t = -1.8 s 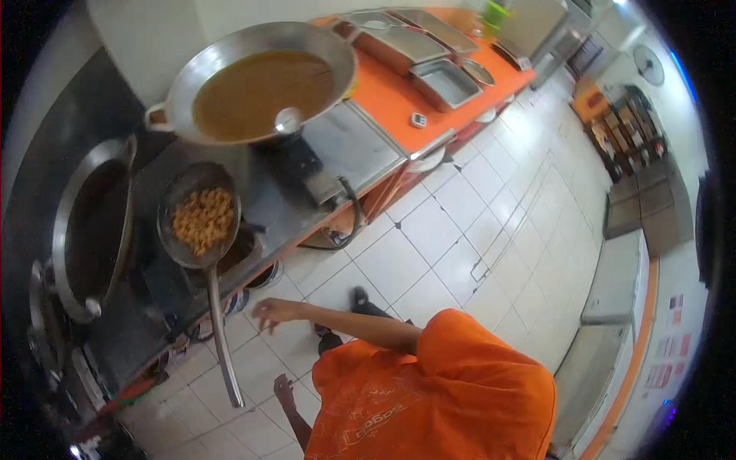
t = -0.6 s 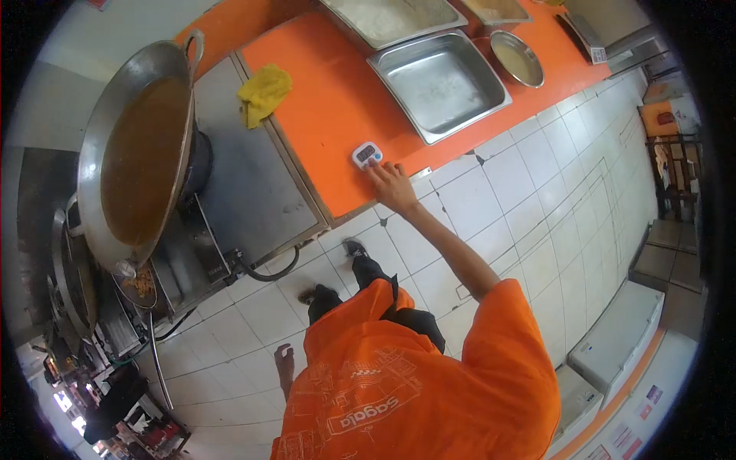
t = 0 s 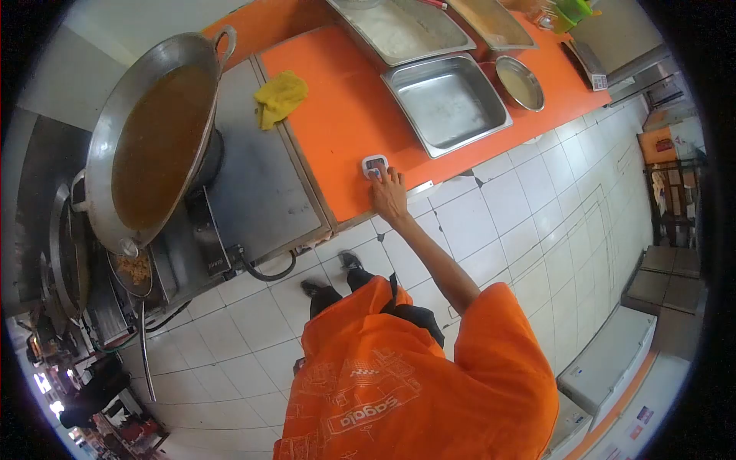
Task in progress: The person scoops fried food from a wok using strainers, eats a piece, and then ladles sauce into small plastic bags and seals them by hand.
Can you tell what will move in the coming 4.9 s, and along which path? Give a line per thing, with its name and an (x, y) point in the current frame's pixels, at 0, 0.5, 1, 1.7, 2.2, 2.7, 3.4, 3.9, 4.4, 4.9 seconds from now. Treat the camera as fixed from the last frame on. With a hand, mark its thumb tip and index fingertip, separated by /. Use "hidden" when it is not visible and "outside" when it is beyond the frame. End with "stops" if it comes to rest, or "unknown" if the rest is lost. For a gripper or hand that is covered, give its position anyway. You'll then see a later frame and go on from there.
left hand: (302, 359)/(302, 356) (299, 356)/(299, 353) (288, 344)/(290, 339) (289, 305)/(269, 292) (233, 387)/(224, 374) (301, 427)/(299, 424) outside outside outside outside
right hand: (375, 189)/(373, 173) (387, 186)/(388, 167) (375, 200)/(381, 175) (255, 286)/(239, 314) (255, 381)/(245, 376) outside (232, 384)/(229, 383) (208, 442)/(206, 442) outside outside

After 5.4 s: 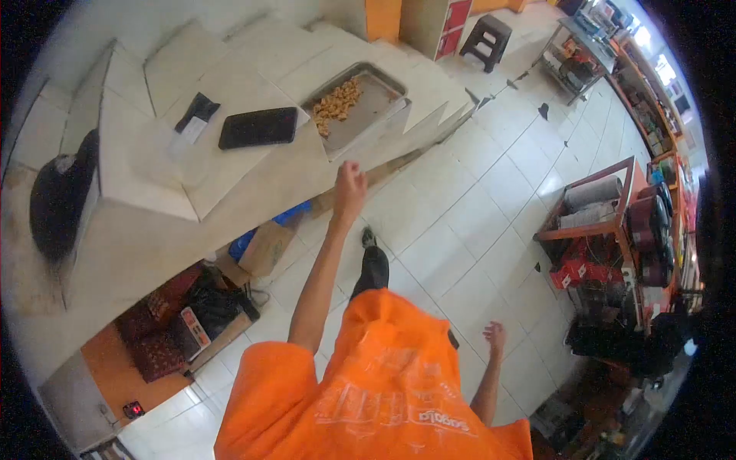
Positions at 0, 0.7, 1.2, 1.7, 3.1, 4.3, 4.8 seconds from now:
small piece of fried food: hidden (321, 117) (473, 62) (595, 79) hidden hidden hidden
left hand: (363, 171)/(357, 164) (331, 124)/(325, 119) (471, 67)/(464, 54) (592, 82)/(592, 74) (568, 83)/(565, 85) (619, 55)/(618, 55) (606, 41)/(603, 40)
right hand: (494, 324)/(490, 322) (483, 265)/(478, 269) (502, 74)/(499, 67) (599, 85)/(600, 81) (612, 147)/(613, 149) (637, 117)/(637, 119) (631, 87)/(631, 88)

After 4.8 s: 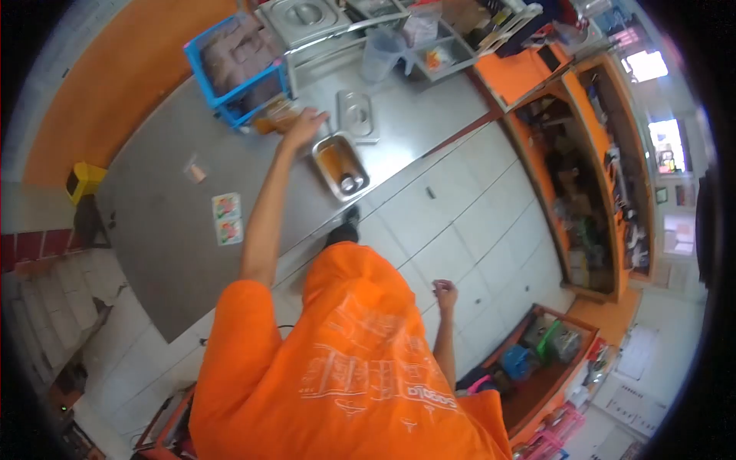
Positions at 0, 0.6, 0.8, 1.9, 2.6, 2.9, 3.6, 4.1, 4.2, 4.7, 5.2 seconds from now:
small piece of fried food: hidden (436, 155) (421, 127) (383, 129) (350, 166) (354, 162) (361, 162) (365, 162) (363, 158) (356, 142) (355, 129)
small metal ladle with a black handle: (337, 164) (327, 158) (325, 167) (325, 193) (335, 200) (335, 197) (347, 192) (350, 195) (349, 193) (346, 190) (344, 191)
left hand: (326, 113)/(316, 111) (313, 133)/(314, 132) (310, 153)/(311, 150) (306, 228)/(303, 222) (323, 239)/(317, 232) (323, 240)/(319, 232) (347, 237)/(347, 223) (360, 244)/(352, 236) (360, 241)/(351, 234) (360, 235)/(353, 228) (366, 239)/(358, 233)
right hand: (436, 283)/(438, 284) (436, 151)/(437, 151) (420, 125)/(421, 123) (389, 128)/(383, 127) (364, 162)/(358, 165) (362, 156)/(358, 154) (366, 148)/(361, 152) (368, 152)/(365, 154) (367, 150)/(365, 151) (364, 134)/(358, 134) (363, 123)/(356, 123)

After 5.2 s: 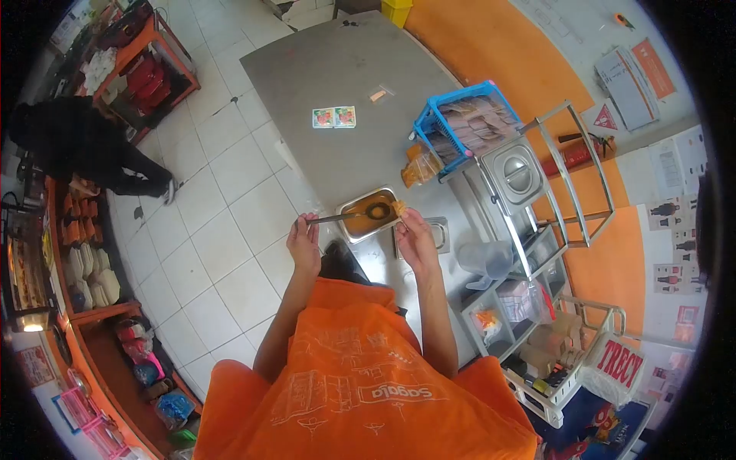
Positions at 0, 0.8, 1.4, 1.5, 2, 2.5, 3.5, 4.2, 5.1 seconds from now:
small metal ladle with a black handle: (348, 215) (340, 224) (347, 225) (352, 227) (364, 229) (383, 228) (401, 204) (358, 229) (382, 214)
left hand: (300, 219)/(306, 215) (298, 227)/(303, 223) (306, 235)/(312, 231) (311, 238)/(317, 234) (324, 253)/(330, 247) (280, 319)/(278, 317) (287, 291)/(285, 287) (347, 238)/(349, 238) (349, 239)/(350, 239)
right hand: (405, 215)/(406, 210) (469, 446)/(461, 448) (347, 246)/(335, 248) (345, 244)/(334, 246) (349, 243)/(343, 246) (395, 240)/(399, 240) (416, 199)/(417, 197) (370, 237)/(369, 231) (390, 223)/(390, 219)

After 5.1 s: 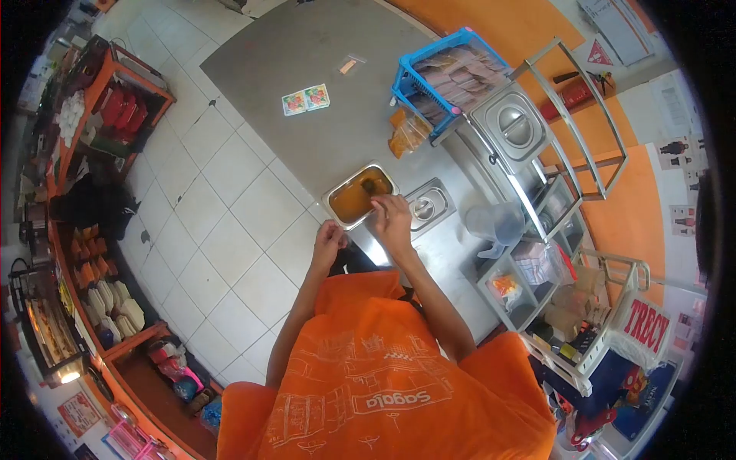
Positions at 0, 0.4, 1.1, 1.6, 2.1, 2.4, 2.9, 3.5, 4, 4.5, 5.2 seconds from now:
small metal ladle with a black handle: (373, 194) (347, 215) (371, 195) (346, 216) (400, 189) (391, 187) stops
left hand: (341, 228)/(342, 228) (341, 227)/(341, 228) (342, 227)/(342, 228) (342, 229)/(342, 226) (333, 234)/(331, 227) (337, 257)/(317, 224) (219, 262)/(251, 231) (331, 361)/(330, 360) (295, 318)/(296, 316) (312, 329)/(310, 327) unknown
right hand: (378, 206)/(378, 202) (351, 229)/(348, 222) (375, 218)/(371, 208) (350, 235)/(348, 227) (423, 190)/(430, 187) (414, 207)/(404, 200) (342, 167)/(334, 149) (412, 107)/(413, 105) (417, 110)/(420, 108) stops

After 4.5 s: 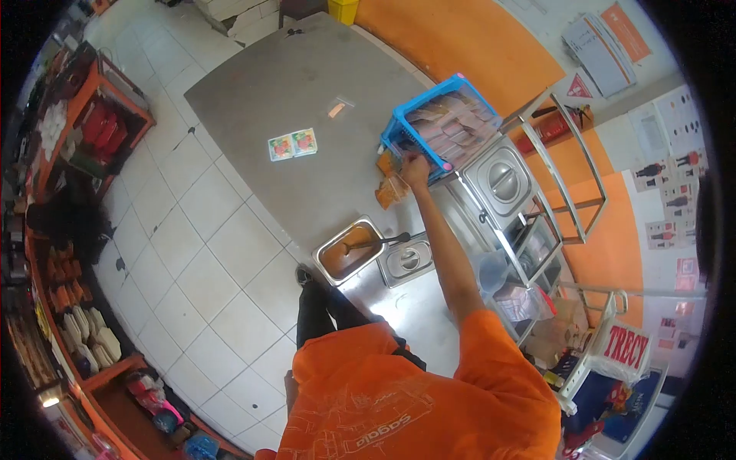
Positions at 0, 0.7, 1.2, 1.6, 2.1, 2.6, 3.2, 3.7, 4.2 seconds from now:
small clear plastic bag: hidden hidden hidden hidden hidden hidden hidden (495, 336) (449, 362)
right hand: (405, 157)/(406, 158) (405, 160)/(408, 161) (401, 168)/(405, 165) (452, 280)/(448, 282) (488, 345)/(489, 342) (487, 337)/(487, 334) (482, 328)/(487, 323) (502, 338)/(503, 337) (476, 349)/(472, 347)

